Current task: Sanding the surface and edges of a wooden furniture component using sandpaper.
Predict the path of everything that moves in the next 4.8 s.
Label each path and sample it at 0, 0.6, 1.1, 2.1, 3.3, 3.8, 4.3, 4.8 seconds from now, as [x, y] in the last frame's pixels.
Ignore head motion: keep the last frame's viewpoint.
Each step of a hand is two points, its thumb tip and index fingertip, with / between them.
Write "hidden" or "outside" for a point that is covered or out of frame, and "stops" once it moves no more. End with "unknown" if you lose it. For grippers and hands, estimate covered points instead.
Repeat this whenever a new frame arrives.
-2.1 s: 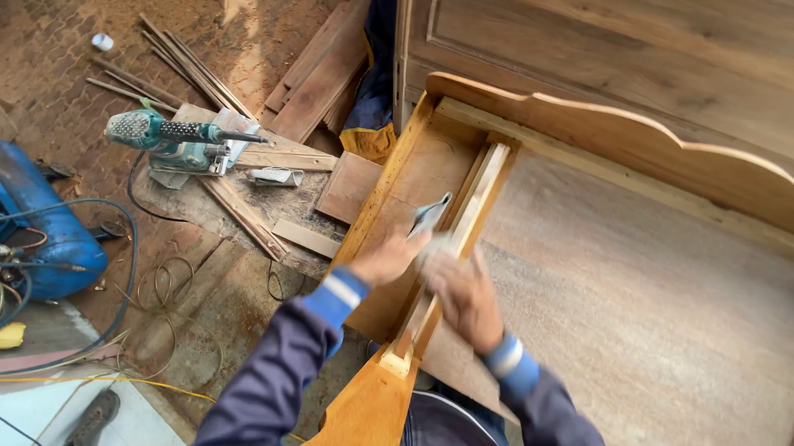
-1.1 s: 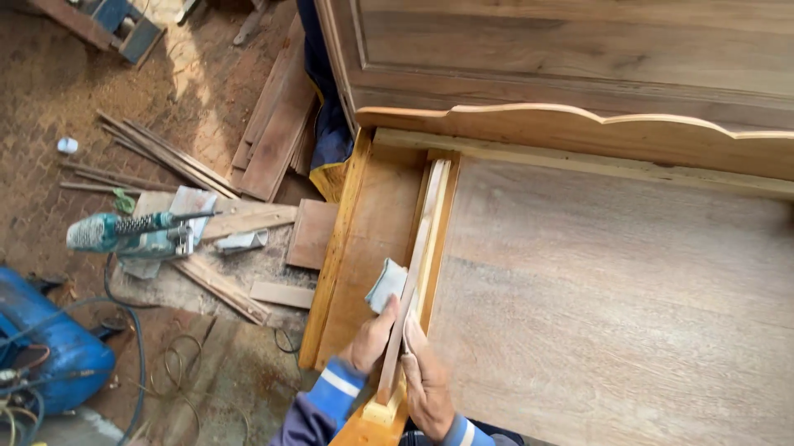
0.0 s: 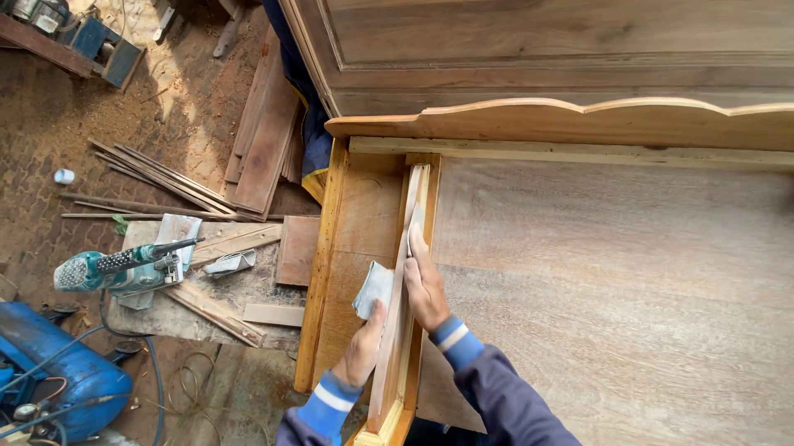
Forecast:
folded gray sandpaper: [411, 242] [412, 224] [411, 240] [404, 292] [408, 260] [414, 188] [411, 177] [412, 188]
left hand: [377, 301]/[410, 295] [383, 294]/[402, 295] [393, 294]/[393, 275] [384, 295]/[404, 298] [388, 295]/[402, 290] [386, 298]/[399, 300] [386, 296]/[397, 295] [385, 295]/[395, 293]
right hand: [410, 261]/[414, 228] [409, 259]/[409, 224] [406, 276]/[411, 231] [404, 315]/[405, 277] [397, 276]/[408, 241] [406, 203]/[415, 177] [398, 192]/[414, 169] [393, 206]/[412, 177]

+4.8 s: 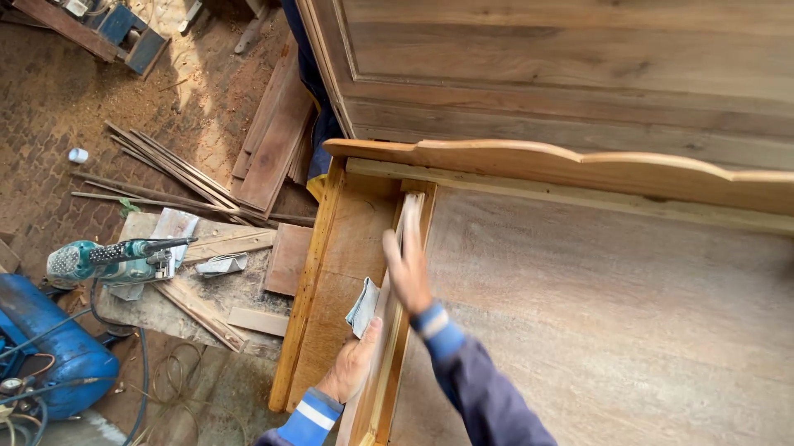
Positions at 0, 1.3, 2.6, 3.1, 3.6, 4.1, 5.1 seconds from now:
folded gray sandpaper: [409, 213] [409, 218] hidden [400, 314] [406, 280] [410, 220] [415, 218]
left hand: [374, 321]/[388, 315] [375, 324]/[392, 320] [376, 322]/[397, 334] [369, 321]/[392, 325] [368, 319]/[390, 317] [371, 317]/[394, 338] [374, 319]/[385, 318]
right hand: [387, 233]/[411, 200] [390, 234]/[413, 204] [375, 382]/[397, 332] [381, 347]/[403, 303] [390, 308]/[408, 268] [395, 233]/[415, 204] [410, 224]/[411, 233]

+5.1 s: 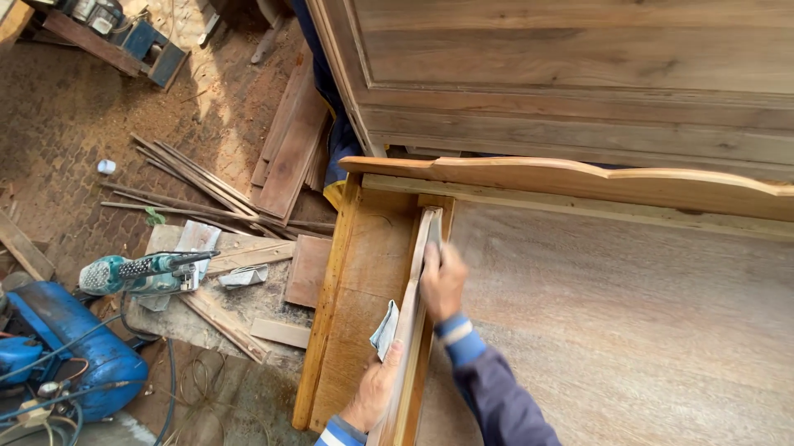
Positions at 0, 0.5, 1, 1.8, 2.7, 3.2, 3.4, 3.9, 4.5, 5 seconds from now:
folded gray sandpaper: [434, 235] [438, 206] [435, 237] [436, 225] [431, 241] [435, 213] [426, 296] [427, 291] [428, 293] [447, 264]
right hand: [430, 242]/[430, 252] [433, 221]/[430, 234] [430, 249]/[426, 252] [433, 242]/[432, 255] [430, 252]/[429, 262] [433, 227]/[431, 239] [428, 311]/[428, 312] [424, 299]/[433, 292] [420, 298]/[426, 292] [447, 268]/[457, 256]

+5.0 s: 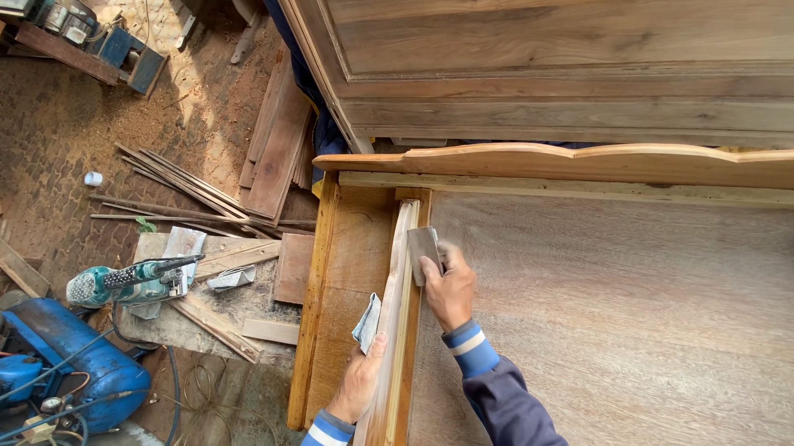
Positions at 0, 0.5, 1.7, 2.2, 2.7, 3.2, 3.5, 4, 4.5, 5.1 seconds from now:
folded gray sandpaper: [424, 254] [414, 207] [412, 204] [411, 202] [405, 252] [401, 299] [398, 265] [398, 247] [398, 197] [400, 244]
right hand: [425, 258]/[434, 245] [416, 218]/[406, 226] [409, 218]/[408, 227] [408, 222]/[407, 229] [405, 262]/[400, 266] [400, 317]/[396, 323] [405, 279]/[400, 278] [401, 257]/[397, 250] [376, 228]/[407, 200] [376, 270]/[404, 237]

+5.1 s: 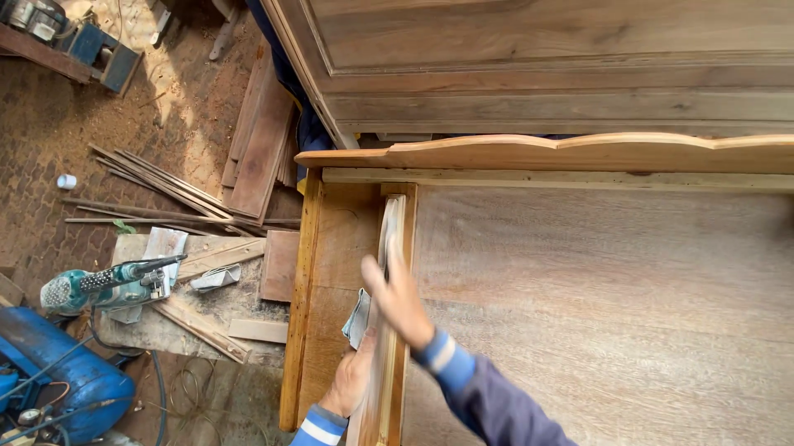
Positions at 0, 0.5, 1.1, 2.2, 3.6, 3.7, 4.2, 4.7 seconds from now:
folded pale blue sandpaper: [357, 317] [358, 305] [351, 309] [345, 313] [332, 382] [337, 377] [343, 367] [343, 362]
folded gray sandpaper: [391, 235] [379, 351] [374, 386] [377, 287] outside outside [372, 429] [371, 418]
left hand: [368, 332]/[379, 323] [370, 324]/[389, 336] [363, 325]/[388, 332] [357, 326]/[385, 328] [337, 400]/[372, 379] [340, 398]/[375, 381] [347, 392]/[380, 383] [349, 381]/[380, 376]
right hand: [367, 262]/[394, 230] [365, 375]/[381, 323] [363, 429]/[381, 374] [365, 319]/[384, 280] outside outside outside/[375, 434] outside/[372, 413]

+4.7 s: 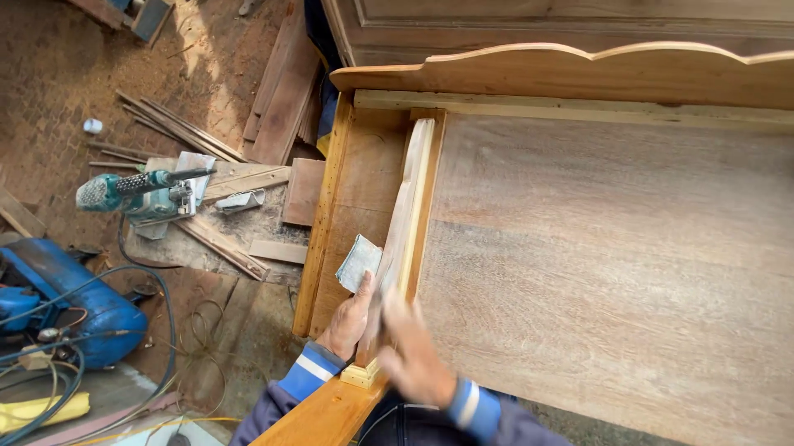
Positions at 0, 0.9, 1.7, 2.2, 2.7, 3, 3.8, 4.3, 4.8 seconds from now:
folded gray sandpaper: [386, 301] [398, 247] [388, 274] [399, 288] [425, 225] [428, 159] [432, 147] [431, 139] [427, 173]
left hand: [364, 278]/[393, 285] [367, 281]/[392, 292] [368, 278]/[399, 295] [368, 284]/[393, 295] [369, 283]/[387, 288] [370, 287]/[390, 297] [369, 286]/[381, 281] [367, 277]/[378, 270] [367, 269]/[378, 260]
right hand: [381, 352]/[387, 296] [394, 276]/[401, 245] [372, 298]/[388, 256] [399, 291]/[404, 253] [416, 218]/[429, 207] [423, 154]/[437, 144] [430, 143]/[432, 135] [430, 136]/[433, 124] [424, 170]/[426, 170]

